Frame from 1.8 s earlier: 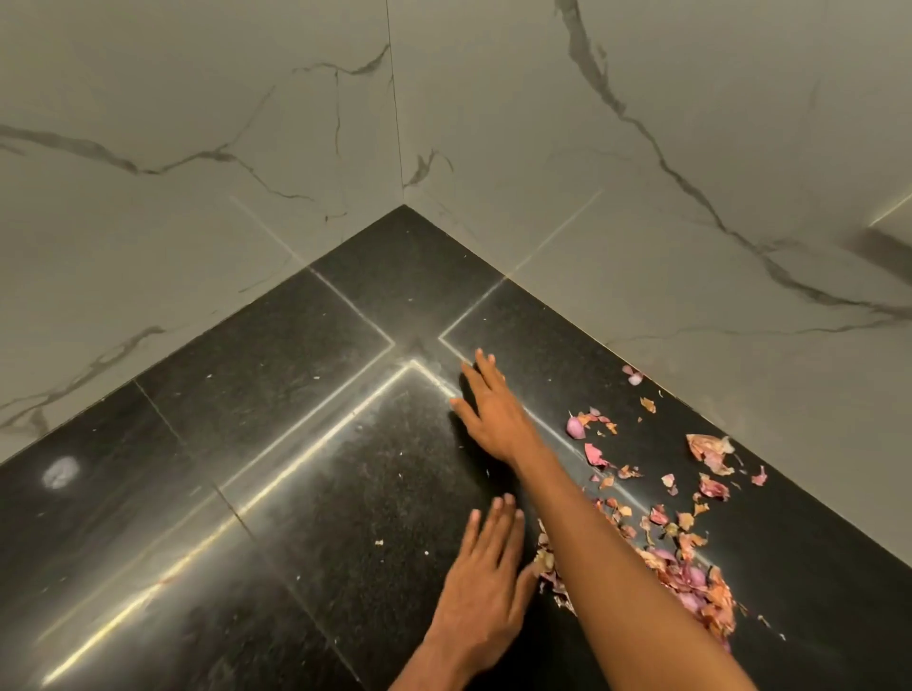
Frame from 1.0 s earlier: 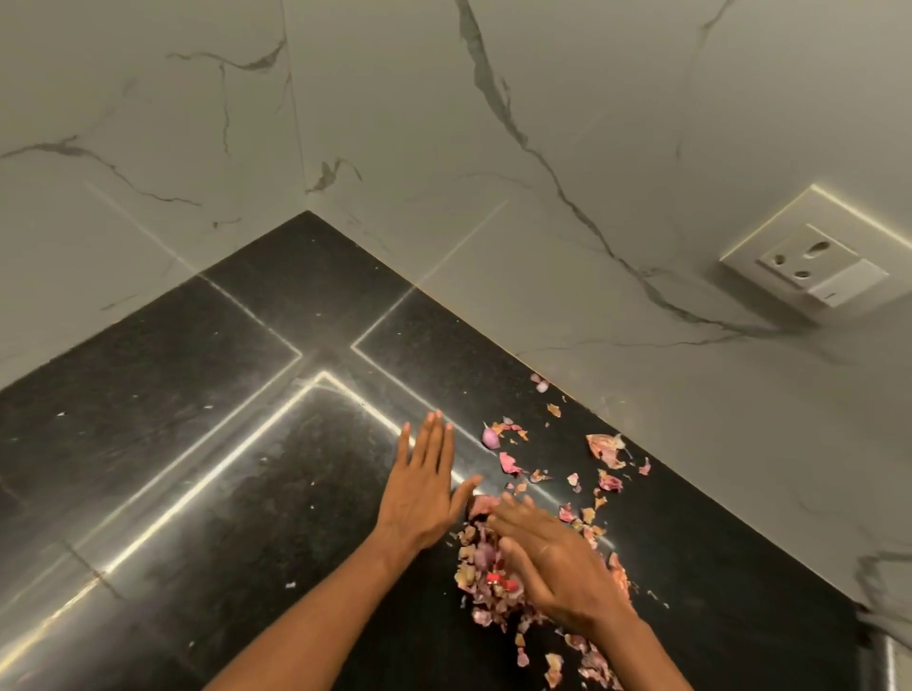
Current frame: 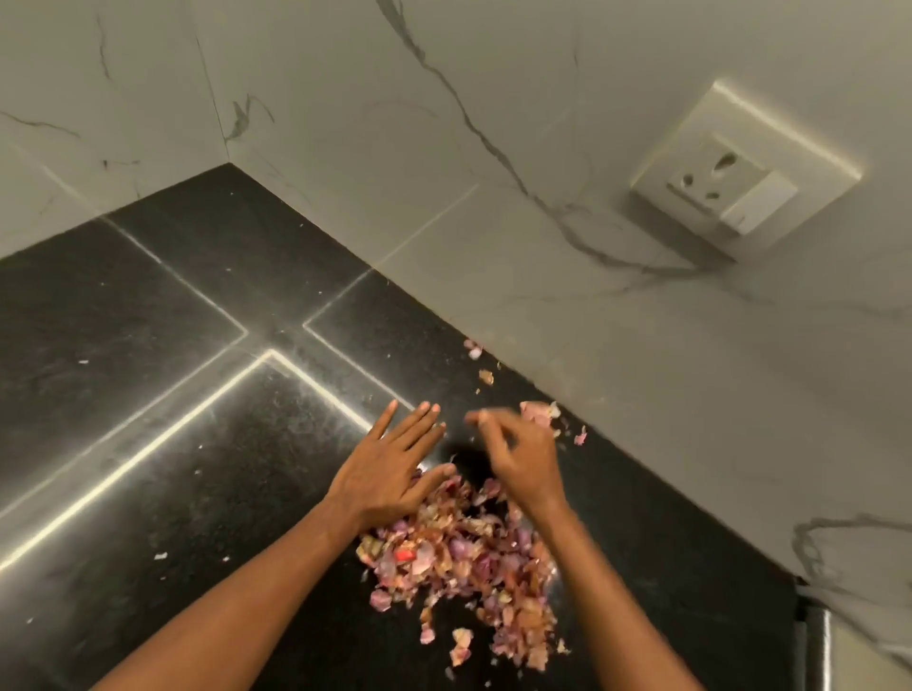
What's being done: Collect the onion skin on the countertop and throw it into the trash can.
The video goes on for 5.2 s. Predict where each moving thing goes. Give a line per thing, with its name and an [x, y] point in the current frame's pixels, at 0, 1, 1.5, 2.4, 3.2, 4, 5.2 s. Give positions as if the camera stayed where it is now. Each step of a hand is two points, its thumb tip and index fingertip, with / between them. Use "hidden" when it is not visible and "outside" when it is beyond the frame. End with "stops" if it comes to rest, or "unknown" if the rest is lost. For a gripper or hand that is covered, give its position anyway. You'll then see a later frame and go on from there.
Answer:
pile of pink onion skins: [467, 563] [466, 556] [470, 555] [467, 543] [469, 554] stops
left hand: [450, 467]/[446, 420] [448, 451]/[441, 407] [452, 457]/[426, 391] [449, 450]/[420, 389] [448, 448]/[425, 395] [446, 448]/[426, 397] [440, 459]/[436, 425]
right hand: [485, 411]/[470, 416] [448, 427]/[437, 395] [468, 400]/[483, 366] [493, 380]/[491, 358] [535, 438]/[533, 411] [544, 480]/[526, 466] [538, 529]/[515, 494]

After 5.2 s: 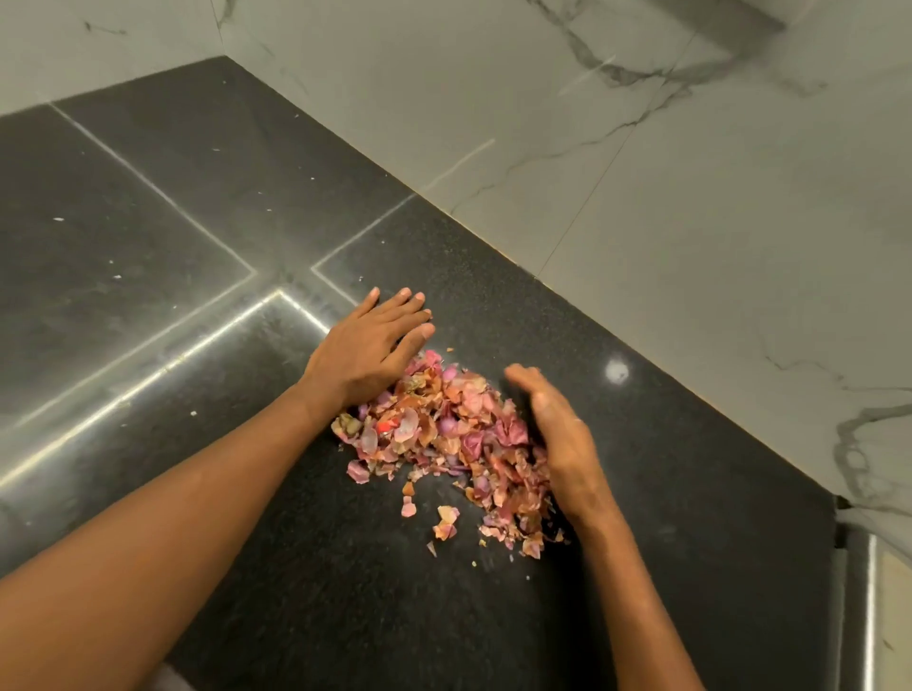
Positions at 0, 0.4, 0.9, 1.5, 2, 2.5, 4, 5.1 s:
pile of pink onion skins: [450, 435] [439, 430] [418, 416] [399, 416] [415, 413] [470, 390] outside outside
left hand: [428, 327]/[428, 306] [400, 314]/[432, 342] [388, 341]/[417, 338] [392, 356]/[416, 360] [368, 351]/[399, 344] [361, 356]/[390, 335] [238, 651]/[301, 628] outside
right hand: [533, 395]/[510, 368] [437, 525]/[511, 421] [393, 427]/[450, 346] [373, 420]/[386, 363] [406, 391]/[420, 377] [463, 373]/[463, 391] [285, 649]/[258, 653] outside

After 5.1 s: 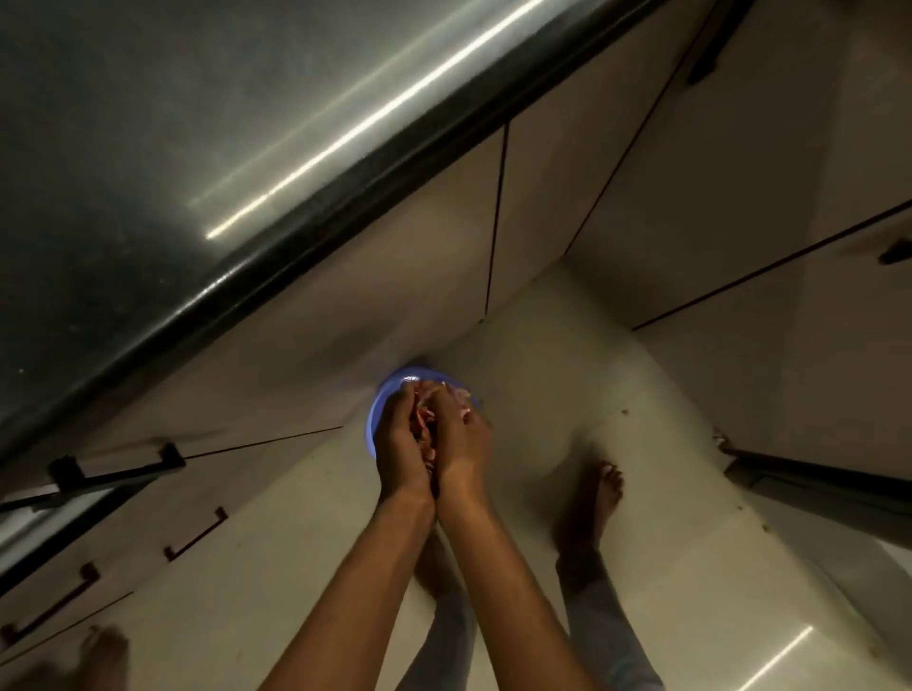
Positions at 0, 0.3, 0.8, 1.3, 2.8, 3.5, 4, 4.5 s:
pile of pink onion skins: [428, 423] [415, 423] [424, 420] [435, 409] [435, 409] outside outside hidden
left hand: [417, 391]/[448, 394] [403, 406]/[427, 408] [389, 409]/[415, 418] [377, 414]/[395, 429] outside outside outside outside
right hand: [432, 400]/[416, 411] [423, 410]/[409, 419] [438, 416]/[433, 415] [428, 440]/[428, 426] outside outside outside outside

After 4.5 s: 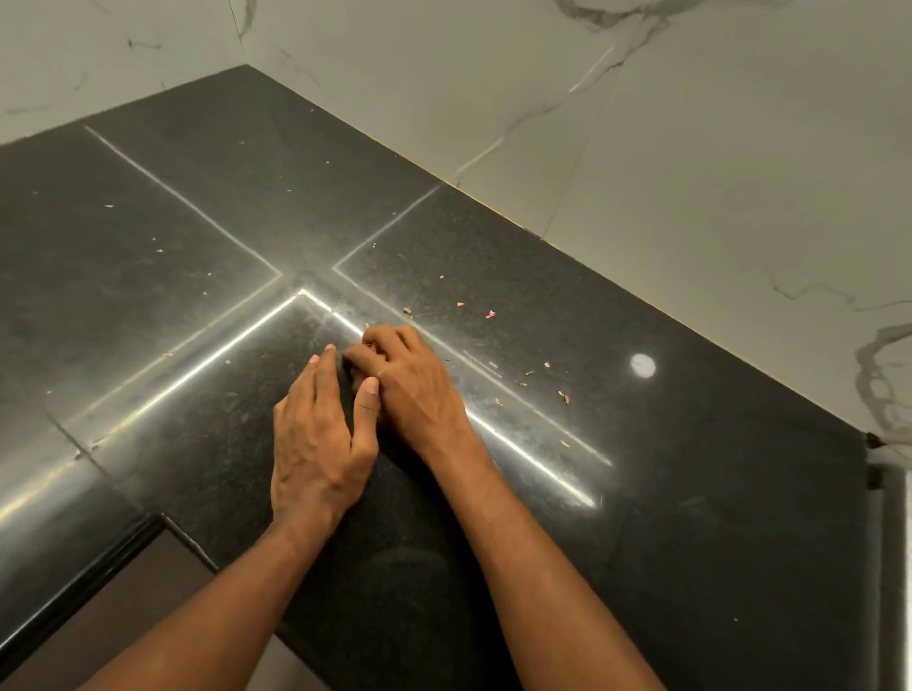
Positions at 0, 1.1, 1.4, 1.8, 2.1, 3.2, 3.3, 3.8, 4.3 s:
pile of pink onion skins: hidden [453, 364] [475, 361] [370, 459] [166, 655] outside outside [420, 399] [420, 399]
left hand: [370, 384]/[330, 347] [365, 382]/[340, 358] [350, 377]/[345, 369] [194, 435]/[273, 428] outside/[117, 611] outside outside outside outside
right hand: [358, 375]/[352, 359] [440, 323]/[440, 356] [471, 330]/[476, 352] [359, 411]/[354, 453] [144, 586]/[154, 628] outside outside outside outside

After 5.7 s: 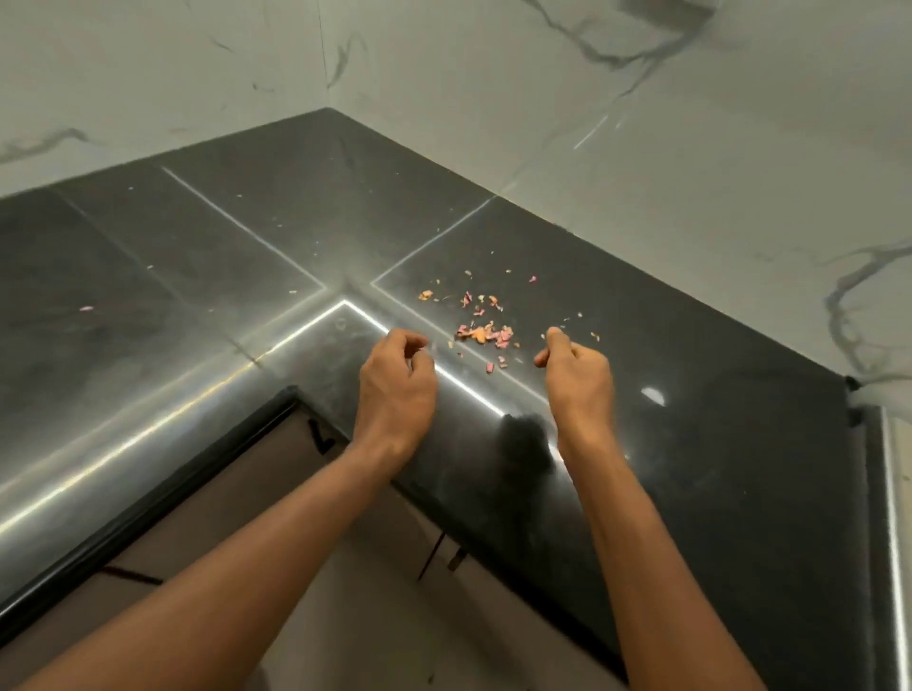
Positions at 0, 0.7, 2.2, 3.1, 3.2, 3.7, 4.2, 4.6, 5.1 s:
pile of pink onion skins: [484, 332] [484, 332] [484, 332] [480, 360] [481, 359] [472, 340] [483, 336] [462, 328] hidden
left hand: [420, 351]/[429, 342] [441, 330]/[421, 309] [439, 333]/[421, 312] [429, 337]/[413, 301] [428, 337]/[413, 303] [430, 340]/[416, 309] [426, 337]/[416, 313] [430, 332]/[416, 310] [423, 338]/[416, 313]
right hand: [555, 333]/[534, 368] [576, 322]/[621, 314] [478, 252]/[498, 234] [432, 312]/[406, 291] [443, 317]/[411, 300] [487, 320]/[462, 297] [497, 377]/[551, 335] [453, 334]/[484, 299] [454, 361]/[441, 328]

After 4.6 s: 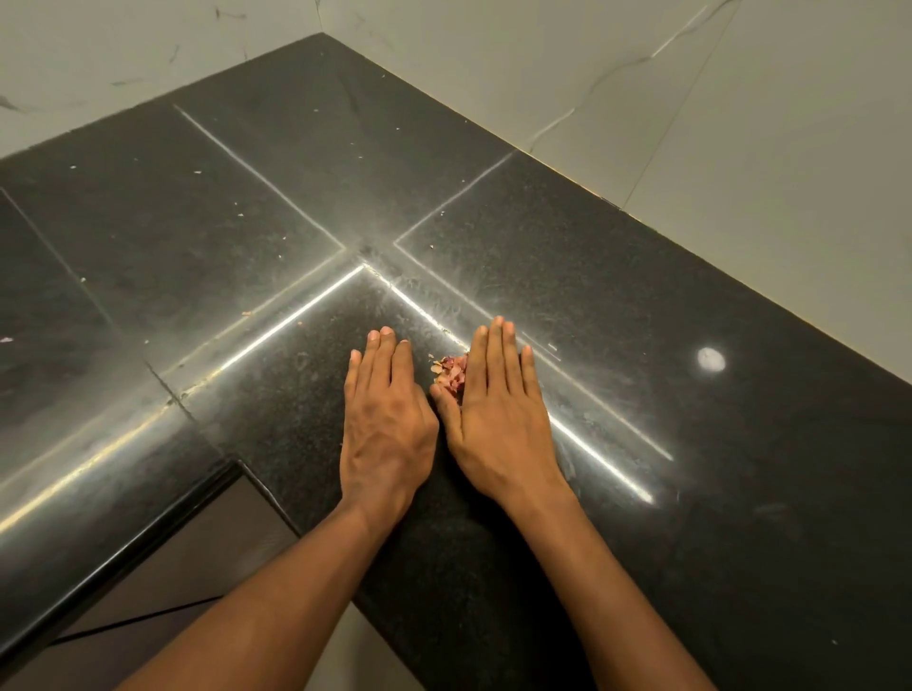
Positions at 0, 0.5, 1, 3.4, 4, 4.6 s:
pile of pink onion skins: [452, 375] hidden hidden outside hidden hidden
left hand: [407, 381]/[398, 340] [403, 382]/[397, 344] [406, 385]/[400, 345] outside outside [234, 594]/[265, 617]
right hand: [440, 383]/[488, 326] [445, 407]/[430, 363] [475, 435]/[469, 434] outside outside [287, 690]/[289, 681]

